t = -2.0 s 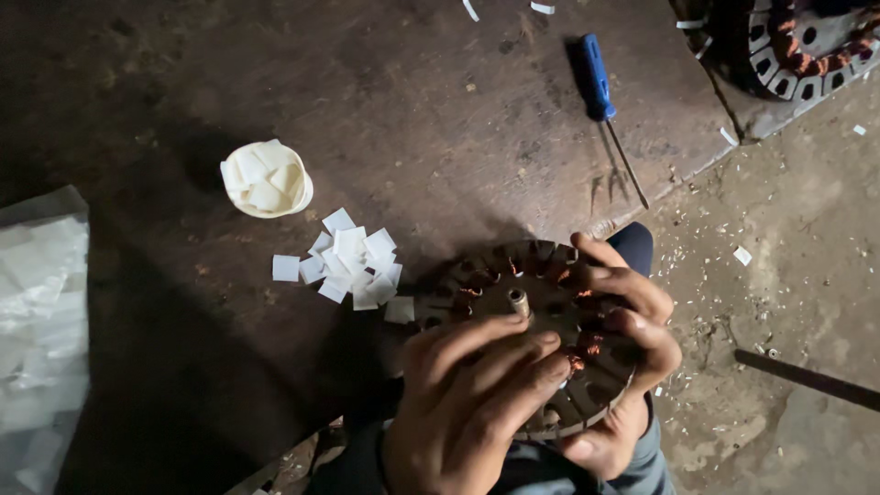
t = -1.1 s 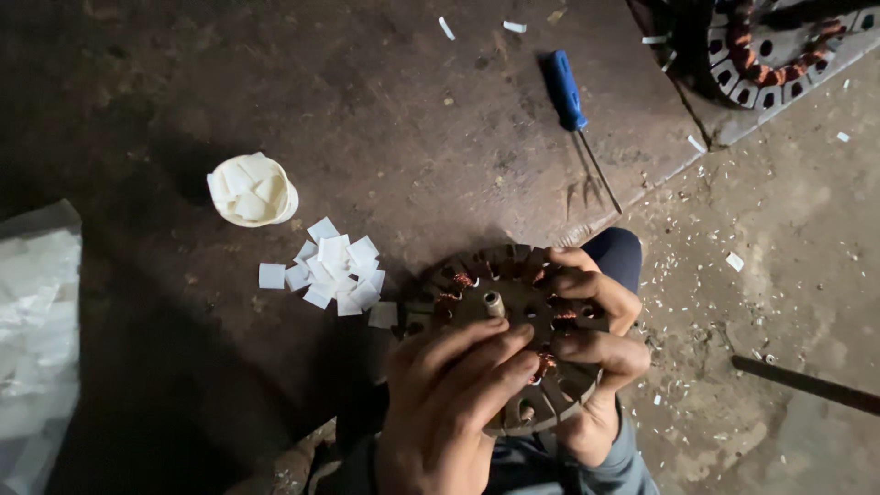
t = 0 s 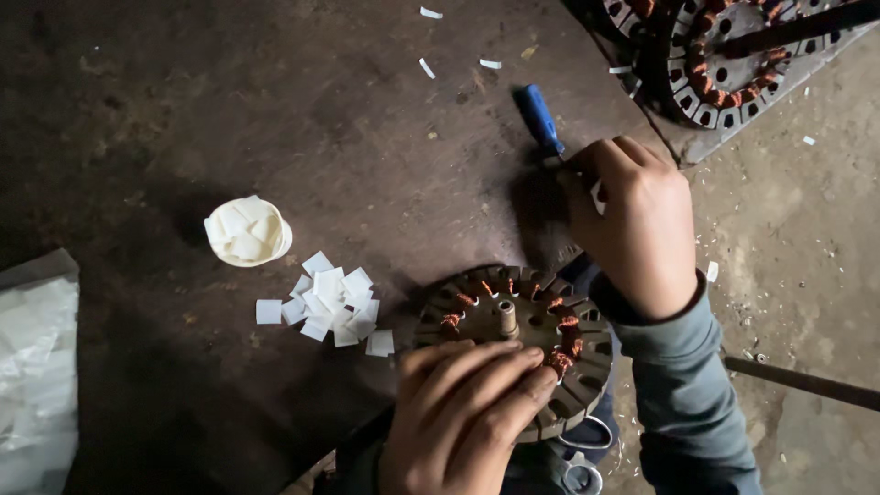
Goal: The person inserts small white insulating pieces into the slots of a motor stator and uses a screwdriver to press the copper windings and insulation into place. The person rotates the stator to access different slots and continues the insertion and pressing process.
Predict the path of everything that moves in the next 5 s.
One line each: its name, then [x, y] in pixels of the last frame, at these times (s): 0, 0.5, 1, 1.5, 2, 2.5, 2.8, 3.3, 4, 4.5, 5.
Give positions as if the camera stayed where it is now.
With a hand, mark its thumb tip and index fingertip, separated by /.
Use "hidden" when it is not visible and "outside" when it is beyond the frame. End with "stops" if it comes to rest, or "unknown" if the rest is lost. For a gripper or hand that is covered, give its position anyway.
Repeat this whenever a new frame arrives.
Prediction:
motor stator with copper windings and shaft: [512, 352] [511, 352] [512, 352] [511, 353] [509, 352] [502, 355] [495, 352] [469, 326] [459, 296] [461, 306] [462, 321]
blue-handled screwdriver: [557, 151] [789, 420] [735, 424] [725, 487] [706, 475] [735, 446] [742, 445] [707, 409] [691, 371] [657, 392] [605, 436]
left hand: [532, 409]/[539, 371] [527, 420]/[540, 371] [525, 431]/[540, 374] [528, 420]/[540, 376] [527, 421]/[538, 375] [517, 402]/[530, 373] [494, 390]/[517, 373] [439, 362]/[456, 315] [476, 324]/[462, 267] [474, 335]/[467, 277] [462, 361]/[464, 299]
right hand: [568, 182]/[583, 172] [725, 387]/[696, 393] [724, 425]/[683, 420] [723, 458]/[676, 427] [673, 431]/[629, 388] [660, 411]/[673, 420] [654, 406]/[695, 417] [601, 369]/[649, 362] [578, 315]/[637, 312] [551, 337]/[598, 335] [522, 353]/[568, 375]

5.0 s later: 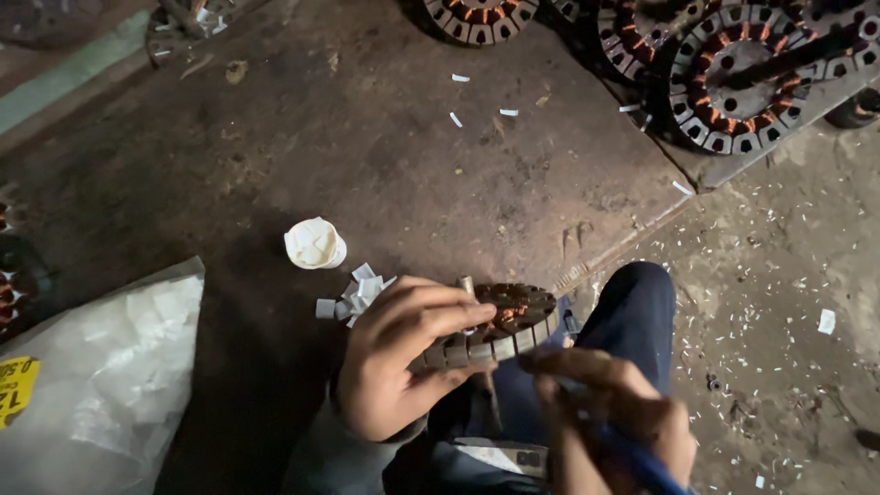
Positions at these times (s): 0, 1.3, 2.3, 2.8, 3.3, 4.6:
motor stator with copper windings and shaft: [484, 327] [496, 315] [487, 315] [493, 313] [461, 283] [479, 258]
blue-handled screwdriver: [602, 435] [627, 409] [683, 345] [542, 467] [604, 198] [542, 195]
left hand: [485, 366]/[483, 306] [487, 355]/[502, 295] [501, 344]/[490, 296] [496, 345]/[498, 294] [473, 304]/[456, 262] [495, 279]/[475, 238]
right hand: [547, 368]/[589, 389] [553, 365]/[564, 366] [640, 334]/[681, 331] [530, 395]/[541, 358] [581, 220]/[598, 172] [539, 355]/[525, 320]

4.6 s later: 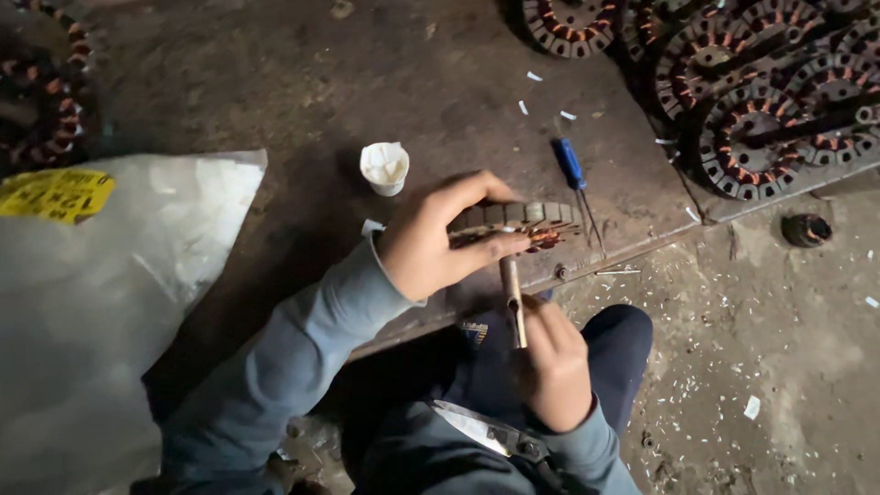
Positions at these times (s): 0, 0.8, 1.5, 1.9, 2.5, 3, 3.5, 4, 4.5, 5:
motor stator with copper windings and shaft: [509, 227] [512, 286] [526, 307] [525, 310] [528, 318] [537, 313] [543, 308] [528, 288] [520, 282] [522, 280]
small white insulating piece: hidden [555, 328] hidden hidden [563, 391] hidden hidden hidden hidden hidden
left hand: [518, 248]/[510, 208] [499, 326]/[513, 269] [521, 363]/[534, 296] [522, 372]/[536, 303] [526, 384]/[545, 317] [532, 377]/[553, 307] [542, 371]/[559, 295] [515, 338]/[538, 266] [517, 325]/[532, 268] [515, 314]/[534, 259]
right hand: [523, 345]/[520, 307] [559, 337]/[578, 331] [565, 372]/[585, 367] [567, 385]/[588, 383] [568, 404]/[594, 394] [577, 389]/[598, 371] [579, 395]/[603, 369] [568, 355]/[574, 335] [562, 348]/[568, 329] [542, 327]/[556, 319]

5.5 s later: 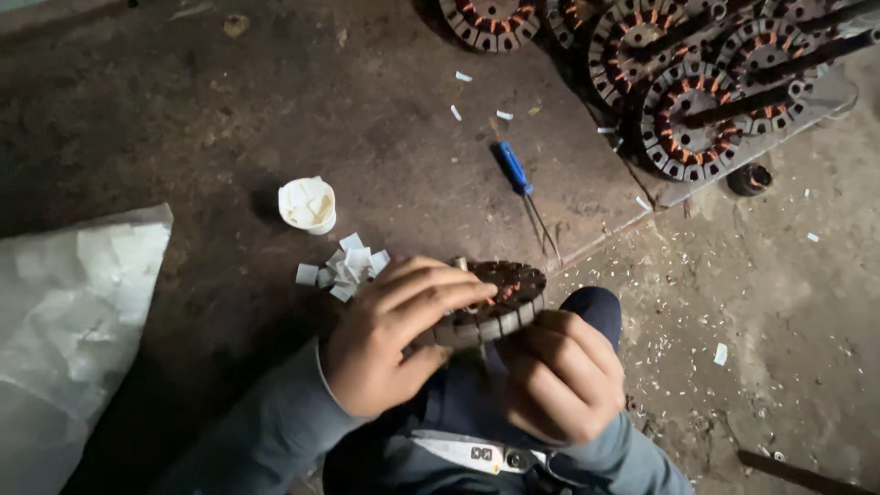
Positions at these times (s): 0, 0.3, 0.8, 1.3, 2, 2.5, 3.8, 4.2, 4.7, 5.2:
motor stator with copper windings and shaft: [476, 302] [465, 321] [470, 349] [471, 336] [474, 344] [478, 345] [463, 335] [463, 333] [465, 323] [468, 323]
blue-handled screwdriver: [527, 193] [527, 193] [527, 193] [527, 193] [527, 193] [527, 193] [527, 193] [527, 193] [541, 198] [591, 195]
left hand: [451, 338]/[488, 284] [471, 367]/[471, 313] [499, 404]/[484, 349] [477, 383]/[482, 343] [482, 384]/[483, 350] [481, 387]/[487, 352] [470, 380]/[459, 338] [478, 385]/[458, 333] [482, 365]/[457, 323] [486, 367]/[466, 324]
right hand: [502, 369]/[512, 336] [510, 408]/[519, 357] [489, 400]/[538, 347] [494, 399]/[536, 335] [499, 366]/[558, 351] [503, 373]/[557, 349] [483, 370]/[531, 321] [487, 367]/[528, 318] [548, 221]/[562, 213] [603, 220]/[594, 221]

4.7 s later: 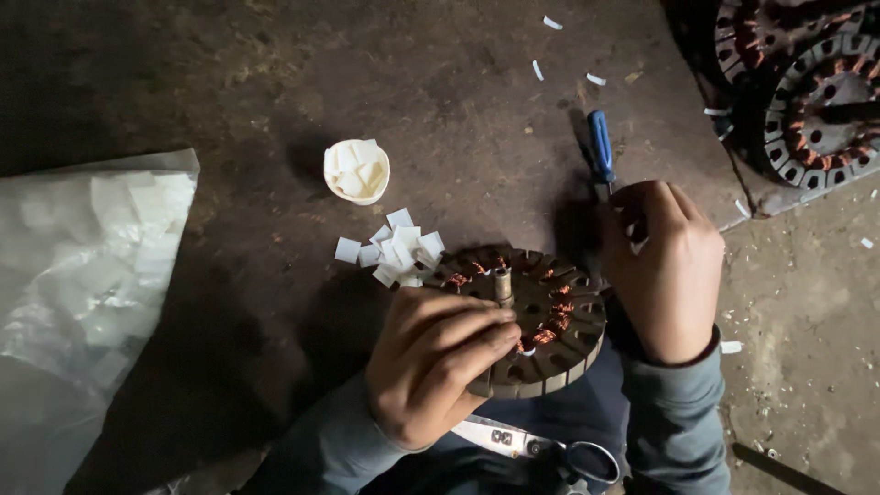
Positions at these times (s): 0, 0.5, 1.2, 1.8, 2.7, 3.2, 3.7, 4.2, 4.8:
motor stator with copper windings and shaft: [512, 320] [514, 320] [521, 297] [525, 312] [529, 323] [534, 329] [534, 333] [531, 334] [526, 337]
blue-handled screwdriver: [609, 183] [669, 188] [730, 342] [748, 379] [722, 444] [730, 450] [752, 445] [739, 435] [738, 438]
left hand: [522, 365]/[507, 324] [525, 366]/[516, 326] [525, 332]/[532, 301] [528, 370]/[541, 314] [535, 358]/[552, 328] [538, 372]/[555, 339] [540, 383]/[556, 350] stops
right hand: [610, 208]/[629, 202] [675, 217]/[661, 215] [676, 320]/[687, 308] [678, 360]/[696, 343] [681, 431]/[778, 401] [685, 439]/[729, 414] [704, 420]/[679, 402] [708, 419]/[667, 395] [708, 436]/[688, 413]

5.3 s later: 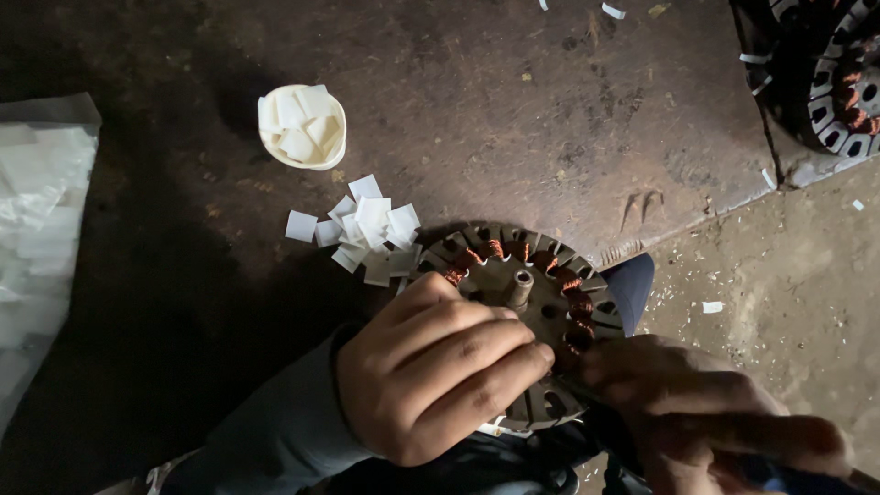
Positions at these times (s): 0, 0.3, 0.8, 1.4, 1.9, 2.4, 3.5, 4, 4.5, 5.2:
motor stator with copper windings and shaft: [514, 327] [518, 326] [520, 319] [522, 316] [502, 282] [567, 373] outside outside outside outside
blue-handled screwdriver: [752, 467] [750, 470] [747, 476] [771, 454] [691, 367] [629, 415] [538, 458] [543, 458] outside outside
left hand: [522, 379]/[542, 347] [522, 377]/[542, 344] [528, 367]/[552, 332] [537, 364]/[555, 328] [512, 331]/[523, 281] [535, 403]/[569, 368] outside outside outside outside
right hand: [699, 419]/[679, 406] [631, 437]/[625, 409] [673, 414]/[659, 405] [702, 413]/[709, 395] [678, 335]/[673, 316] [640, 382]/[621, 346] [565, 463]/[526, 477] [574, 464]/[533, 483] outside/[627, 475] outside

